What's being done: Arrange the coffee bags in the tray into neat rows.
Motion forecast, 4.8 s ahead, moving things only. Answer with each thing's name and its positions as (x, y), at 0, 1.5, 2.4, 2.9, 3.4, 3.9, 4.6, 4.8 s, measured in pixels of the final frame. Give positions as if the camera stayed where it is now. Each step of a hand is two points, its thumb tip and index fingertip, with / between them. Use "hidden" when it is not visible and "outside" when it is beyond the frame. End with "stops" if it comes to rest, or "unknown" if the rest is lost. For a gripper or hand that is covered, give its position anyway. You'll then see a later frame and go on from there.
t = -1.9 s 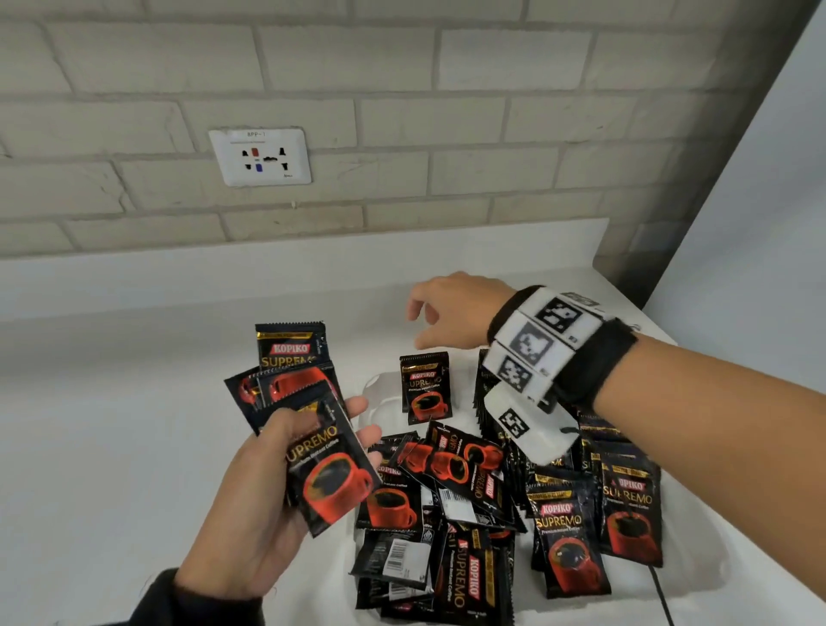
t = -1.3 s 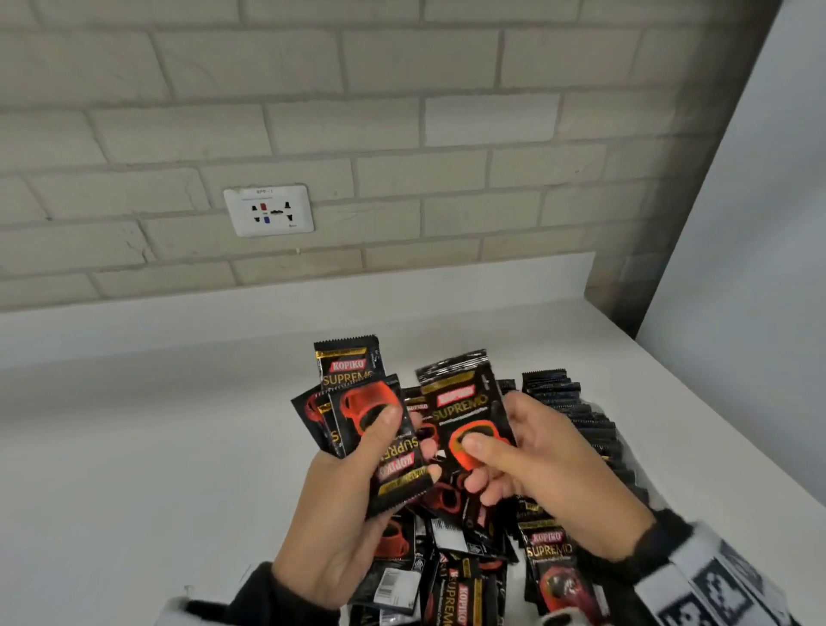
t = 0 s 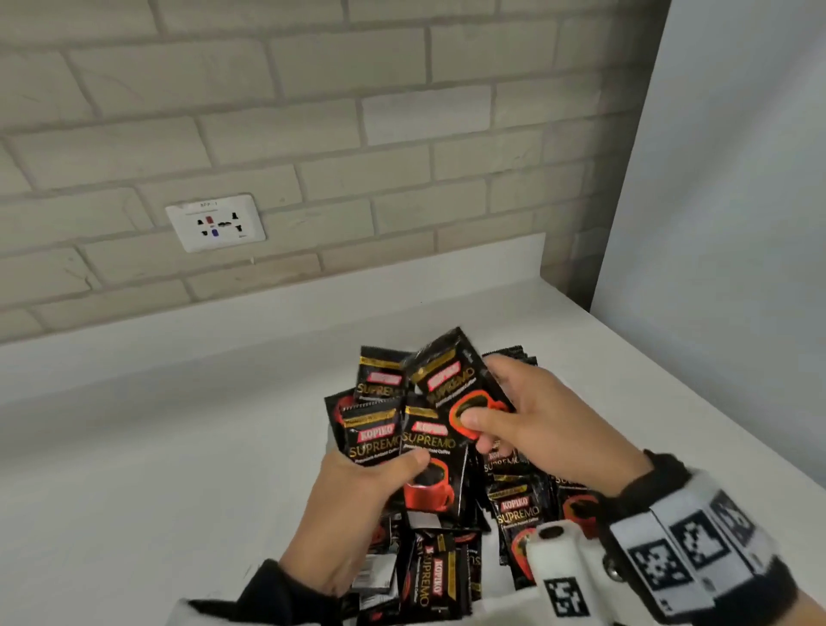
bunch of black coffee sachets: (374, 413) (192, 392) (247, 416) (350, 405) (361, 434) (353, 433) (284, 433) (257, 444)
black Kopiko coffee sachet: (458, 385) (393, 387) (395, 417) hidden hidden hidden hidden hidden
black Kopiko coffee sachet: hidden (217, 420) (270, 442) (393, 450) (440, 424) (429, 415) (413, 365) (406, 375)
left hand: (429, 452)/(415, 423) (259, 389)/(256, 377) (270, 406)/(294, 403) (394, 436)/(406, 416) (398, 436)/(408, 414) (405, 439)/(413, 414) (341, 422)/(337, 408) (294, 419)/(307, 415)
right hand: (455, 406)/(449, 389) (386, 369)/(378, 353) (382, 373)/(380, 357) (378, 440)/(406, 426) (445, 416)/(441, 397) (430, 402)/(429, 406) (403, 355)/(392, 328) (395, 365)/(386, 347)

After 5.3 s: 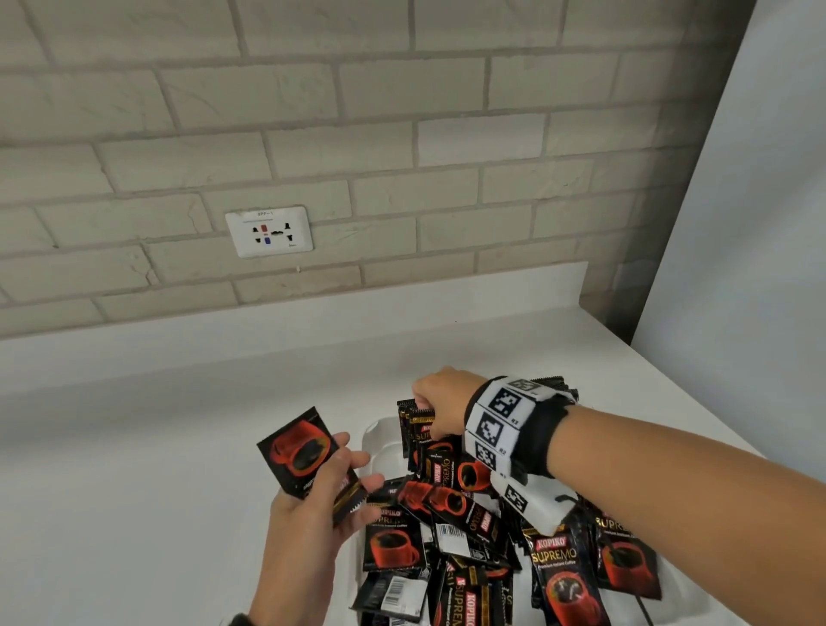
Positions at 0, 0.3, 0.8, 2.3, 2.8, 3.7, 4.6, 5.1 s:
bunch of black coffee sachets: (310, 462) (335, 471) (348, 393) (435, 438) (428, 440) hidden hidden hidden
black Kopiko coffee sachet: hidden hidden hidden (451, 473) (451, 473) (430, 441) (438, 455) (432, 463)
left hand: (345, 445)/(351, 437) (335, 458)/(357, 440) (356, 405)/(369, 387) (451, 559)/(457, 501) (447, 552)/(451, 501) (421, 450)/(416, 456) (456, 523)/(451, 480) (468, 556)/(450, 507)
right hand: (431, 432)/(423, 408) (421, 436)/(420, 403) (385, 409)/(391, 400) (437, 414)/(443, 411) (457, 459)/(471, 446) (441, 419)/(433, 369) (426, 425)/(422, 429) (423, 429)/(418, 431)

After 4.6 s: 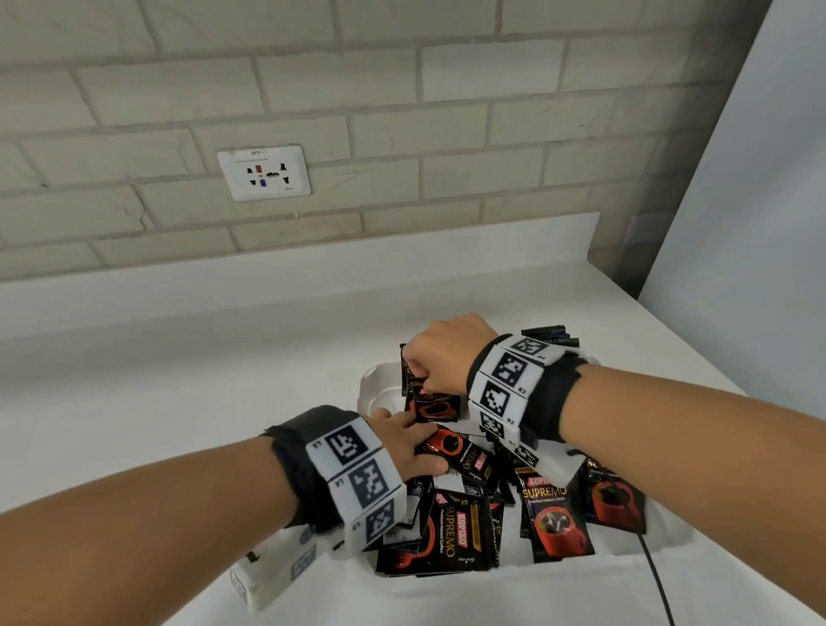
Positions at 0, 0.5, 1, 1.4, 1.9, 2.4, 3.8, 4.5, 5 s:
bunch of black coffee sachets: hidden hidden hidden hidden hidden (435, 463) (426, 466) (416, 457) (425, 379)
left hand: (451, 461)/(448, 422) (460, 489)/(445, 447) (466, 508)/(446, 443) (457, 506)/(456, 431) (450, 499)/(448, 413) (400, 404)/(426, 374) (396, 413)/(426, 386) (388, 418)/(426, 393) (365, 393)/(405, 360)
right hand: (423, 369)/(420, 372) (421, 373)/(416, 375) (417, 376)/(410, 381) (402, 396)/(399, 377) (459, 468)/(456, 440) (442, 520)/(442, 448) (444, 494)/(421, 429) (418, 488)/(423, 443) (425, 423)/(413, 384)

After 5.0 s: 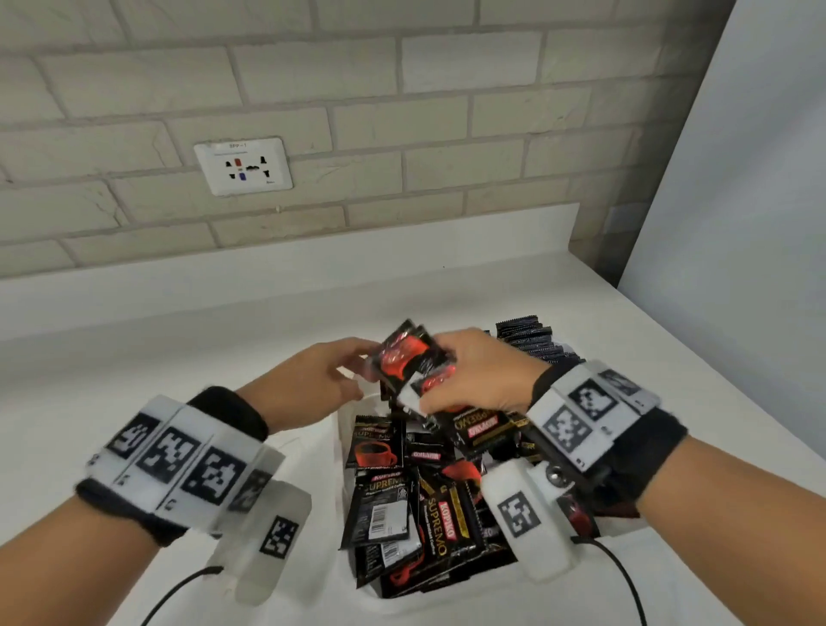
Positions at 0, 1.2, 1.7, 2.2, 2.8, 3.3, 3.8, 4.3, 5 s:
bunch of black coffee sachets: (413, 368) (743, 434) (661, 515) (642, 500) (634, 501) (636, 478) (484, 434) (450, 425) (404, 404)
left hand: (354, 384)/(393, 350) (452, 466)/(473, 359) (434, 396)/(449, 315) (432, 392)/(468, 355) (423, 366)/(419, 357) (444, 339)/(449, 297) (511, 416)/(509, 403) (458, 412)/(486, 406) (419, 385)/(435, 370)
right hand: (414, 411)/(401, 374) outside/(729, 387) (669, 564)/(590, 468) (648, 568)/(577, 466) (651, 583)/(578, 479) (668, 526)/(587, 431) (462, 415)/(475, 357) (476, 365)/(464, 340) (499, 434)/(497, 401)

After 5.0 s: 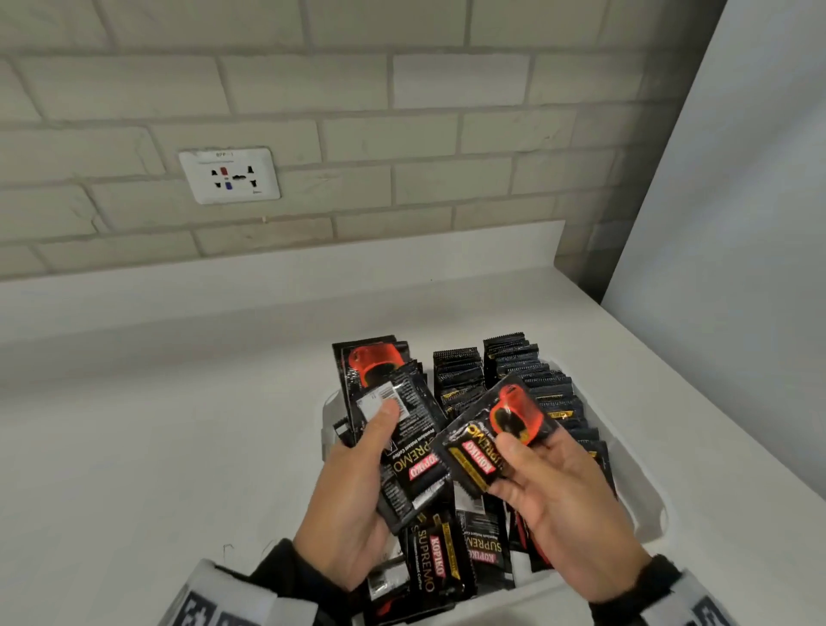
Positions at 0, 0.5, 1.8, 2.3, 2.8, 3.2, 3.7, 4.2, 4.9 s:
bunch of black coffee sachets: (390, 426) (388, 423) (391, 433) (389, 434) (394, 443) (416, 452) (315, 430) (233, 425) (252, 425)
black Kopiko coffee sachet: (496, 435) (486, 482) (580, 401) (570, 378) (520, 438) (485, 466) (467, 410) (406, 415) (400, 418)
black Kopiko coffee sachet: (407, 432) (446, 414) (451, 420) (451, 416) (453, 422) hidden hidden hidden hidden
left hand: (406, 407)/(422, 390) (394, 402)/(438, 412) (437, 459)/(427, 417) (442, 456)/(417, 402) (439, 460)/(432, 430) (473, 493)/(460, 442) (354, 428)/(370, 414) (263, 417)/(270, 383) (282, 425)/(300, 396)
right hand: (487, 460)/(484, 423) (480, 472)/(474, 470) (614, 416)/(575, 364) (585, 368)/(557, 351) (573, 443)/(528, 409) (463, 436)/(501, 406) (455, 386)/(454, 374) (389, 394)/(382, 382) (373, 401)/(401, 384)

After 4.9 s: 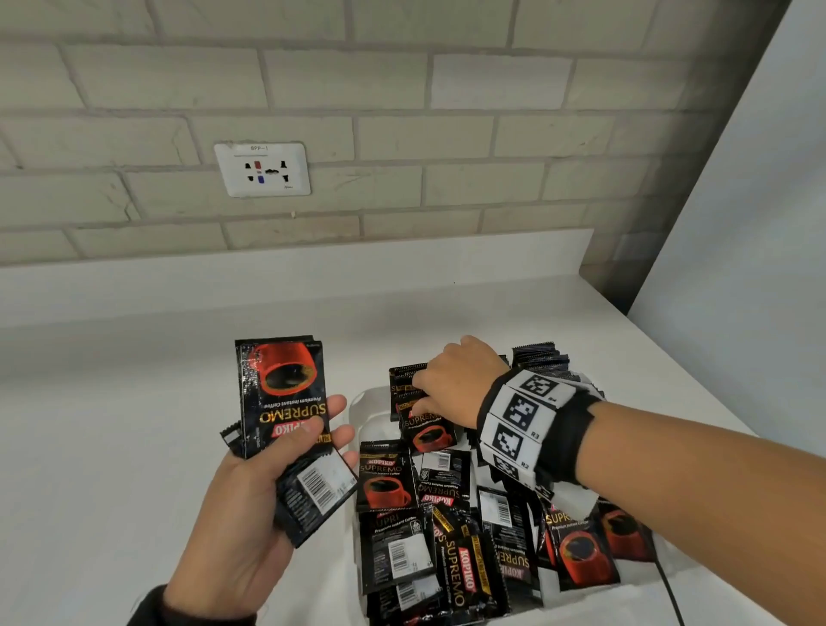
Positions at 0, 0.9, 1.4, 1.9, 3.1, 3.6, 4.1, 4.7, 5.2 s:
bunch of black coffee sachets: (290, 426) (345, 441) (320, 444) (329, 441) (344, 450) (370, 453) (441, 479) (422, 482) (383, 458)
black Kopiko coffee sachet: hidden hidden hidden hidden (348, 416) (372, 423) (475, 436) (487, 471) (423, 374)
left hand: (321, 427)/(337, 398) (381, 445)/(402, 429) (359, 446)/(378, 427) (365, 445)/(384, 429) (378, 463)/(396, 447) (408, 471)/(426, 454) (457, 440)/(480, 450) (465, 462)/(475, 452) (416, 411)/(425, 384)
right hand: (401, 405)/(428, 389) (456, 461)/(454, 438) (472, 502)/(411, 466) (443, 418)/(419, 413) (430, 395)/(441, 382) (426, 386)/(447, 375) (474, 447)/(496, 447) (486, 477)/(480, 464) (467, 398)/(466, 382)

